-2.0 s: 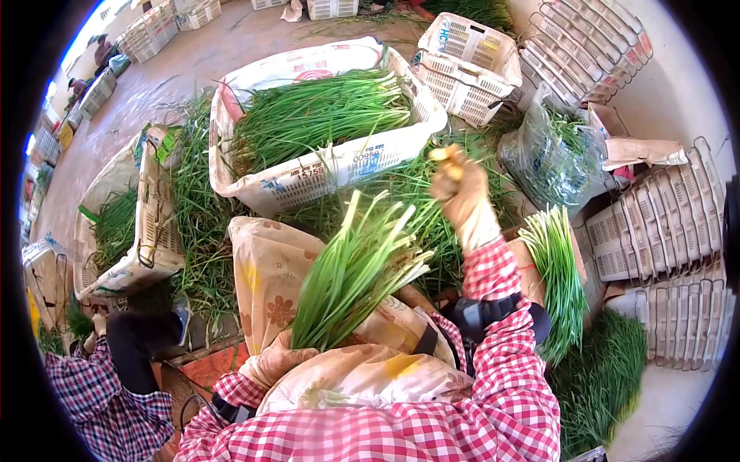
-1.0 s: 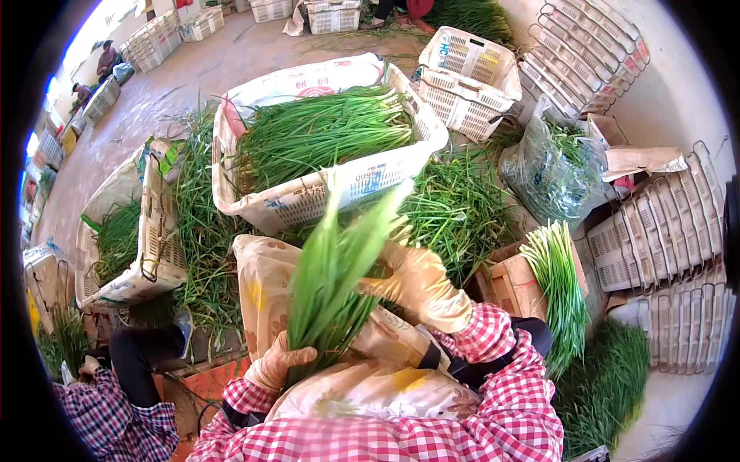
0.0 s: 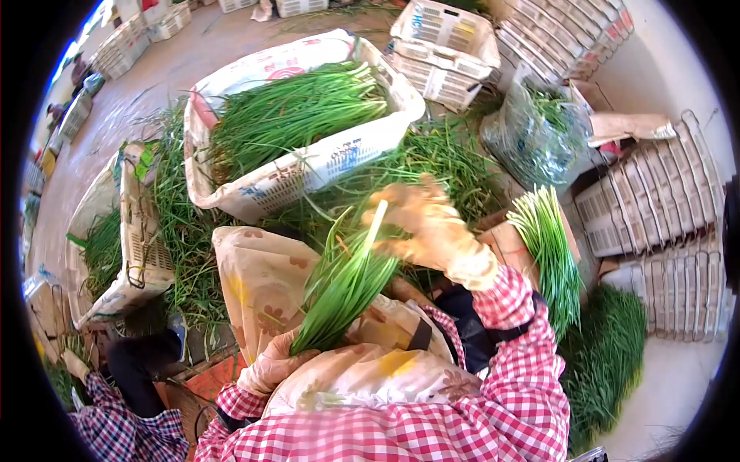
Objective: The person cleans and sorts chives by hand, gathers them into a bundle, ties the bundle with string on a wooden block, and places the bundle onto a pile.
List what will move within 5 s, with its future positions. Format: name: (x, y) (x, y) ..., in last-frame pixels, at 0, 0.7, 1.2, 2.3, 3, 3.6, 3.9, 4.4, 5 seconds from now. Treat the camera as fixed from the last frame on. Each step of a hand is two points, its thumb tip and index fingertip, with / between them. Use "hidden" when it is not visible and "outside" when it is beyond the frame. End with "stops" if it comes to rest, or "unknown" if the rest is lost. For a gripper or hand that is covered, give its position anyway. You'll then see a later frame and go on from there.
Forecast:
large bunch of chives: (345, 283) (349, 279) (346, 279) (350, 275) (365, 291) (370, 294) (367, 308) (369, 298) (354, 299)
left hand: (316, 356)/(324, 329) (320, 346)/(328, 328) (319, 336)/(328, 319) (324, 339)/(333, 319) (325, 337)/(338, 326) (323, 339)/(335, 334) (327, 344)/(338, 335) (329, 352)/(338, 344) (311, 344)/(324, 333)
right hand: (378, 243)/(375, 217) (466, 185)/(475, 184) (383, 231)/(384, 231) (384, 206)/(386, 209) (373, 249)/(372, 246) (420, 208)/(412, 203) (383, 268)/(380, 244) (398, 211)/(402, 203) (347, 225)/(359, 239)

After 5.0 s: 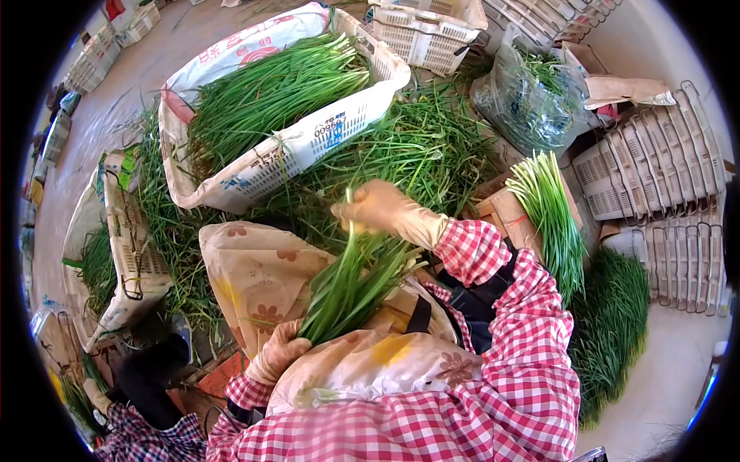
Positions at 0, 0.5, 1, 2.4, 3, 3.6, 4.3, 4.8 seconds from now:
large bunch of chives: (350, 289) (325, 256) (324, 259) (335, 264) (305, 215) (352, 226) (316, 240) (322, 249)
small bunch of chives: hidden hidden hidden (417, 234) (405, 252) (399, 245) (389, 236) (417, 219)
left hand: (311, 342)/(324, 327) (292, 337)/(301, 312) (305, 337)/(304, 313) (304, 322)/(317, 306) (302, 296)/(301, 266) (321, 283)/(351, 282) (318, 315)/(321, 293) (319, 322)/(321, 303)
right hand: (335, 211)/(350, 224) (396, 123)/(406, 145) (366, 206)/(364, 190) (353, 165)/(356, 179) (347, 220)/(345, 227) (333, 223)/(316, 221) (353, 233)/(356, 219) (407, 193)/(397, 192)

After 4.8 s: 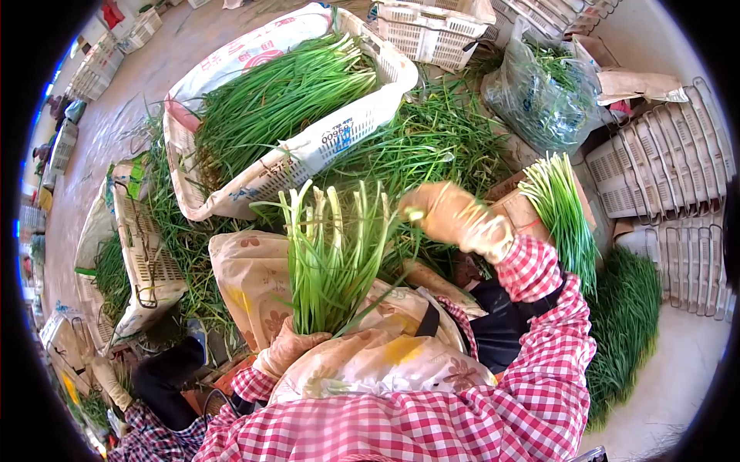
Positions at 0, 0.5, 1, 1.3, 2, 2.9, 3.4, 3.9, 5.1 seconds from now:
large bunch of chives: (331, 263) (334, 267) (338, 271) (335, 273) (316, 271) (315, 273) (324, 269) (333, 269) (256, 284)
small bunch of chives: (425, 233) (436, 226) (435, 216) (478, 170) (381, 262) (420, 232) (437, 230) (415, 241) (453, 180)
right hand: (415, 207)/(404, 205) (376, 264)/(382, 247) (377, 235)/(380, 233) (418, 162)/(417, 156) (345, 253)/(342, 237) (393, 175)/(394, 183) (370, 285)/(368, 250) (390, 213)/(382, 193) (465, 108)/(460, 114)

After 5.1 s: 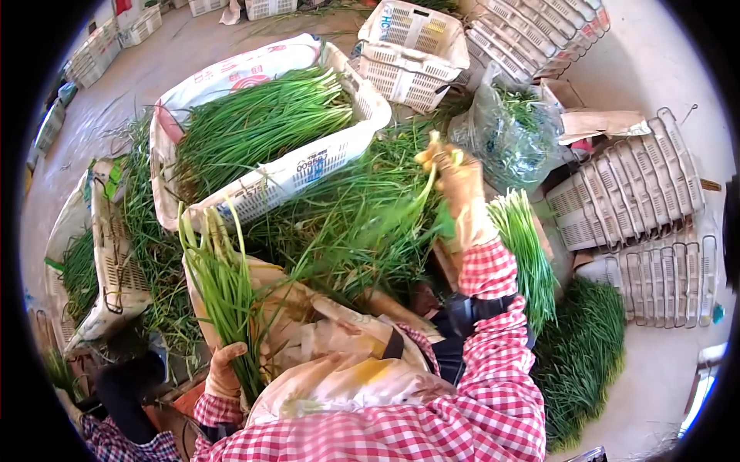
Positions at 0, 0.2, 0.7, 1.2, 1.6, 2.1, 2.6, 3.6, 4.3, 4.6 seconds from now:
large bunch of chives: (229, 295) (225, 280) (292, 251) (302, 256) (281, 246) (245, 274) (279, 287) (301, 287) (313, 304) (315, 292)
small bunch of chives: (416, 208) (386, 253) (345, 278) (343, 292) (349, 304) (423, 249) (371, 269) (338, 287) (454, 184) (386, 256)
left hand: (235, 346)/(251, 325) (240, 329)/(256, 308) (302, 279)/(314, 275) (322, 285)/(326, 281) (293, 290)/(300, 283) (256, 345)/(264, 317) (288, 354)/(290, 342) (298, 334)/(302, 321) (299, 351)/(303, 335) (294, 340)/(307, 331)
right hand: (430, 145)/(426, 150) (388, 179)/(375, 190) (314, 232)/(313, 243) (309, 253)/(308, 252) (335, 297)/(324, 267) (460, 165)/(461, 156) (343, 222)/(339, 214) (309, 277)/(305, 220) (394, 154)/(406, 141) (334, 208)/(341, 202)

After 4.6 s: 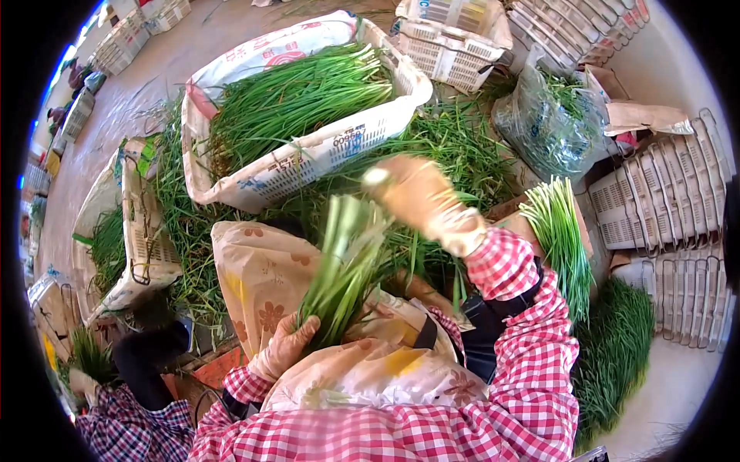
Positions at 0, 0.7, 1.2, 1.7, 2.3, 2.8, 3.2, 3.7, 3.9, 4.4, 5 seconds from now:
large bunch of chives: (343, 271) (330, 274) (337, 278) (340, 278) (322, 290) (319, 298) (302, 284) (308, 282) (312, 284) (320, 287) (312, 284)
small bunch of chives: (422, 237) (411, 258) (395, 279) (398, 273) (418, 245) (420, 222) (512, 149) (379, 278) (388, 280) (437, 232) (382, 273)
left hand: (317, 321)/(332, 311) (289, 297)/(334, 296) (320, 314)/(343, 300) (327, 319)/(341, 308) (304, 332)/(311, 318) (306, 336)/(315, 321) (290, 332)/(309, 308) (296, 322)/(310, 304) (282, 316)/(294, 312) (289, 327)/(304, 317) (289, 325)/(308, 312)
right hand: (368, 183)/(376, 177) (382, 217)/(384, 212) (354, 249)/(356, 244) (361, 249)/(355, 237) (435, 169)/(410, 156) (333, 259)/(324, 241) (527, 109)/(525, 101) (335, 260)/(337, 247) (354, 264)/(349, 245) (442, 153)/(438, 142) (348, 262)/(345, 249)

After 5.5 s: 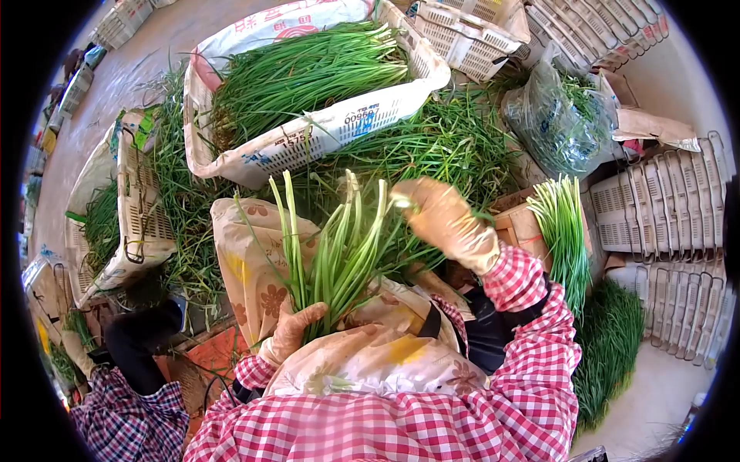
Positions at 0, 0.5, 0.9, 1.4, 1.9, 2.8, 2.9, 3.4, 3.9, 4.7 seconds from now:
large bunch of chives: (330, 263) (334, 271) (349, 279) (351, 277) (348, 277) (328, 266) (327, 268) (280, 253) (305, 262) (319, 267)
small bunch of chives: (407, 245) (474, 191) (453, 245) (486, 202) (464, 220) (457, 229) (401, 246) (489, 196) (387, 222) (381, 235)
left hand: (325, 308)/(324, 282) (330, 319)/(326, 291) (335, 327)/(333, 300) (335, 329)/(334, 306) (331, 328)/(331, 308) (309, 306)/(320, 286) (301, 306)/(320, 288) (258, 314)/(292, 296) (276, 308)/(308, 289) (291, 297)/(315, 284)
right hand: (406, 202)/(395, 190) (393, 247)/(390, 233) (400, 272)/(402, 263) (468, 139)/(476, 119) (415, 231)/(412, 226) (374, 246)/(367, 201) (361, 230)/(360, 216) (442, 154)/(444, 134) (371, 149)/(365, 159) (354, 189)/(348, 192)

